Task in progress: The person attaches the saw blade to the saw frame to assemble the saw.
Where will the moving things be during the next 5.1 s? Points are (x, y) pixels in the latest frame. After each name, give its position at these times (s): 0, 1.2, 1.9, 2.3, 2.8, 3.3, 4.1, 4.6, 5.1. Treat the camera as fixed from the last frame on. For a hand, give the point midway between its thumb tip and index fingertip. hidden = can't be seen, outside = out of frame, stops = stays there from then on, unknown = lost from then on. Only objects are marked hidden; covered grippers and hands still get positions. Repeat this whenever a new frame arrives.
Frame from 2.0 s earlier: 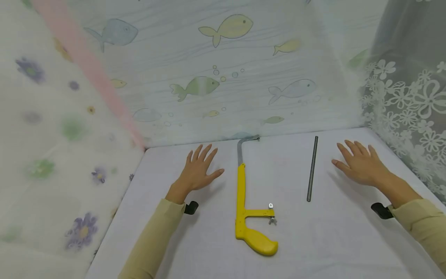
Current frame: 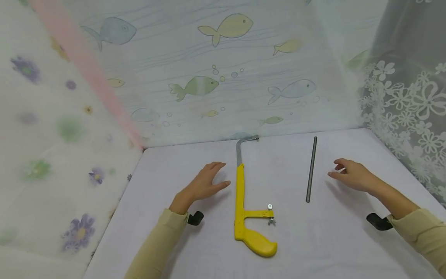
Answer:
left hand: (226, 173) (243, 188) (250, 200) (254, 205) (256, 209) (259, 215) stops
right hand: (329, 168) (320, 174) (314, 178) (312, 178) (313, 177) (313, 177) (311, 177) (309, 177) (304, 179)

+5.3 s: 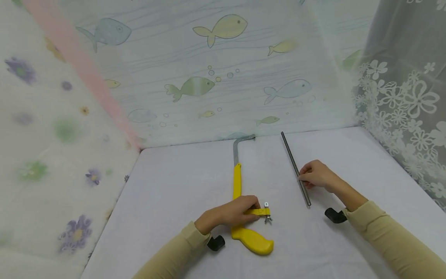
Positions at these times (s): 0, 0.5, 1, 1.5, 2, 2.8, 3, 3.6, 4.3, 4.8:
dark metal saw blade: (295, 169) (288, 170) (280, 170) (274, 169) (269, 170) (267, 170) (267, 170) (266, 170) (262, 170) (260, 170)
right hand: (297, 178) (288, 179) (281, 178) (274, 177) (270, 177) (268, 178) (268, 178) (268, 179) (263, 181) (261, 181)

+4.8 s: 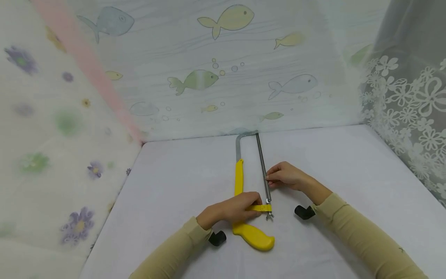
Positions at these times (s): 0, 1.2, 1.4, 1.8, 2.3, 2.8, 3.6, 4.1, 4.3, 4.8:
right hand: (264, 178) (264, 179) (265, 181) (269, 188) (271, 206) (270, 218) (274, 223) (270, 226) (270, 225) (274, 223)

